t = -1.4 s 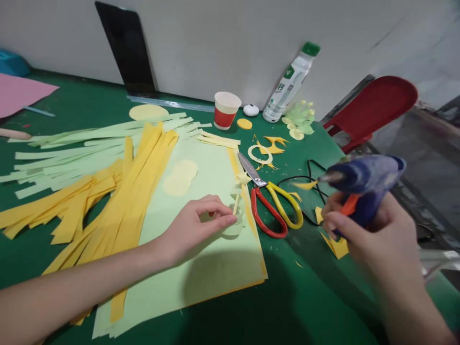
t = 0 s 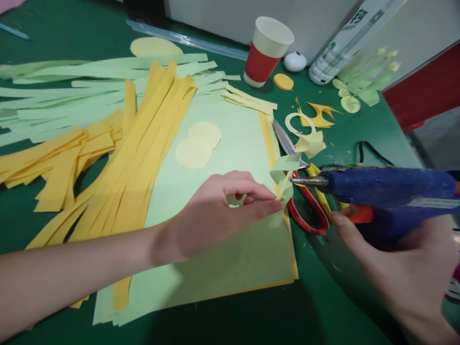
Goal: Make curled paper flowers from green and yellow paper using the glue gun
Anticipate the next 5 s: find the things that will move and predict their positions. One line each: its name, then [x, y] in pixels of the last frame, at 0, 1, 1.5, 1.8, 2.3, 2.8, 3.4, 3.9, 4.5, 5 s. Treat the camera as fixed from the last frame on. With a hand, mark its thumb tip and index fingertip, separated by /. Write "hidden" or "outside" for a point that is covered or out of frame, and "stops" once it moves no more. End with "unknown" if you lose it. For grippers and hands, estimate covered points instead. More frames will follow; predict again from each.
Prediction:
green spiral paper flower with yellow star and stem: [289, 170] [289, 169] [285, 168] [294, 156] hidden hidden hidden hidden hidden hidden
blue glue gun: [388, 195] [383, 200] outside [405, 164] hidden hidden hidden hidden hidden hidden
left hand: [281, 205]/[278, 218] [279, 202]/[277, 218] [283, 202]/[274, 216] [294, 193]/[288, 209] unknown
right hand: [330, 210]/[375, 206] [326, 206]/[375, 210] [394, 173]/[421, 182] [378, 170]/[409, 189] unknown

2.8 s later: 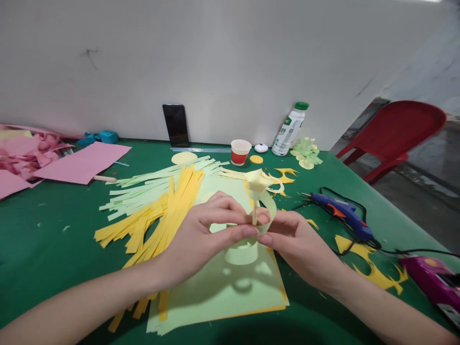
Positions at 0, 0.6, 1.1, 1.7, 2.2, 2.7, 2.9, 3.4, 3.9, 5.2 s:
green spiral paper flower with yellow star and stem: [257, 204] [267, 205] [283, 218] [282, 223] [282, 219] [281, 216] [281, 215] [274, 210] [257, 212] [254, 216]
left hand: [257, 227]/[256, 245] [262, 238]/[265, 245] [269, 252]/[258, 250] [270, 256]/[250, 253] [261, 245]/[259, 253] [255, 235]/[256, 246] [252, 227]/[250, 237] [249, 214]/[243, 222] [257, 227]/[241, 208] [252, 223]/[241, 210]
right hand: [254, 241]/[257, 239] [253, 244]/[255, 248] [254, 257]/[260, 255] [266, 250]/[259, 250] [266, 242]/[261, 245] [265, 240]/[262, 244] [265, 241]/[263, 247] [260, 237]/[258, 243] [251, 239]/[249, 249] [246, 238]/[248, 244]

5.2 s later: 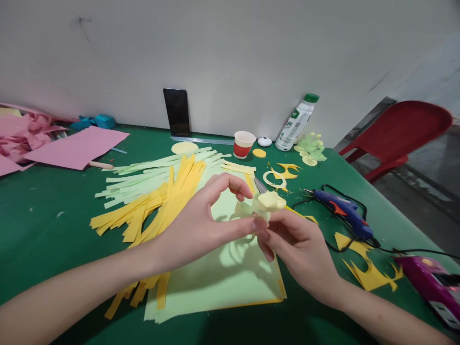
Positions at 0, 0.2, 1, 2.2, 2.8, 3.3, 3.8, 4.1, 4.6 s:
green spiral paper flower with yellow star and stem: [262, 209] [261, 210] [288, 183] [259, 193] [248, 203] [249, 204] [251, 205] [254, 208] [255, 208]
blue glue gun: [341, 209] [341, 209] [341, 209] [341, 209] [340, 205] [371, 192] [381, 199] [337, 221] [325, 225]
left hand: [259, 217]/[248, 202] [259, 218]/[249, 203] [250, 200]/[253, 207] [262, 225]/[247, 248] [254, 224]/[240, 246] [253, 225]/[240, 248] [254, 228]/[242, 251] [255, 231]/[243, 253] [256, 235]/[244, 255]
right hand: [252, 232]/[254, 238] [257, 228]/[254, 238] [280, 203]/[280, 208] [253, 212]/[256, 226] [344, 215]/[347, 219] [363, 204]/[364, 200] [346, 221]/[366, 216] [302, 245]/[330, 239] [297, 243]/[320, 236]

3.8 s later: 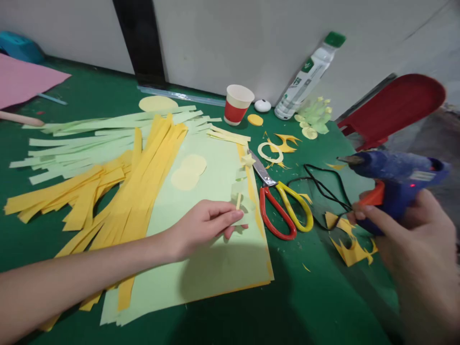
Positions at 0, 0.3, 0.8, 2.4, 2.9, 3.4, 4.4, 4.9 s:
green spiral paper flower with yellow star and stem: [242, 182] [246, 186] [248, 187] [244, 186] [242, 185] [263, 198] [292, 201] [279, 214]
blue glue gun: [399, 177] [345, 202] [326, 206] [319, 208] [346, 179] [349, 179] [372, 176] [372, 176]
left hand: [245, 212]/[229, 239] [246, 216]/[229, 241] [247, 220]/[230, 244] [245, 214]/[229, 239] [244, 212]/[227, 238] [256, 232]/[234, 260] [263, 263]/[257, 273] [263, 256]/[250, 255]
right hand: [351, 202]/[373, 196] [299, 229]/[329, 222] [291, 226]/[317, 218] [290, 222]/[320, 223] [331, 192]/[350, 203] [317, 197]/[313, 187] [313, 199]/[323, 207] [298, 212]/[309, 219]

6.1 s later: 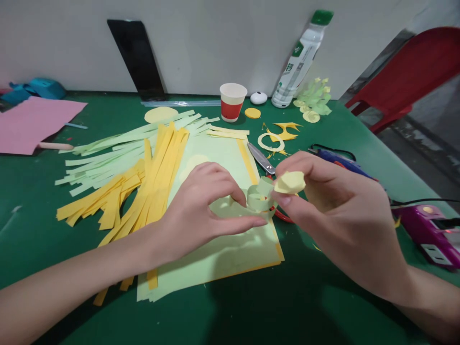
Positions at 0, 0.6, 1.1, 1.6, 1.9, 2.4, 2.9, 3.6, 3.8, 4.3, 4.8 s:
green spiral paper flower with yellow star and stem: [267, 194] [266, 193] [270, 183] [264, 188] [263, 190] [266, 182] [265, 181] [256, 190] [255, 189] [250, 190] [223, 160]
left hand: [265, 225]/[241, 214] [264, 216]/[242, 203] [261, 197]/[249, 173] [265, 209]/[255, 218] [263, 210]/[248, 221] [265, 217]/[249, 177] [257, 205]/[247, 237] [251, 189]/[250, 184] [251, 190]/[255, 191] [254, 200]/[245, 195] [222, 158]/[215, 159]
right hand: [280, 194]/[286, 198] [276, 194]/[282, 200] [281, 179]/[285, 186] [271, 184]/[277, 187] [269, 187]/[274, 194] [279, 177]/[282, 182] [276, 177]/[278, 182] [255, 191]/[256, 194] [254, 191]/[257, 192] [251, 188]/[252, 191] [260, 164]/[250, 161]

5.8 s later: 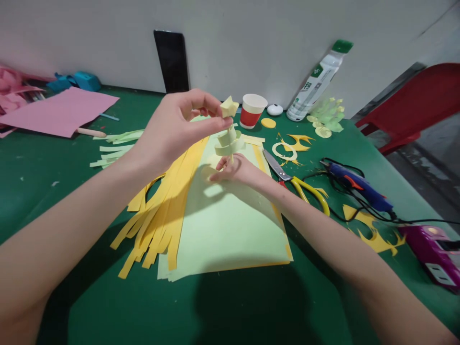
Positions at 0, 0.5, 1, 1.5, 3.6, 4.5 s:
green spiral paper flower with yellow star and stem: [229, 136] [232, 136] [239, 157] [239, 154] [242, 173] [240, 176]
blue glue gun: [358, 187] [358, 187] [358, 187] [358, 187] [367, 163] [278, 186]
pale yellow paper disc: [215, 173] [233, 200] [245, 227] [246, 226] [241, 190] [241, 190]
left hand: [230, 123]/[223, 122] [233, 126]/[226, 125] [241, 146]/[235, 144] [241, 143]/[235, 142] [247, 165]/[238, 165] [244, 168]/[240, 168]
right hand: [210, 179]/[221, 173] [233, 198]/[231, 187] [273, 192]/[269, 185] [250, 232]/[246, 216] [340, 183]/[365, 189] [282, 204]/[295, 200]

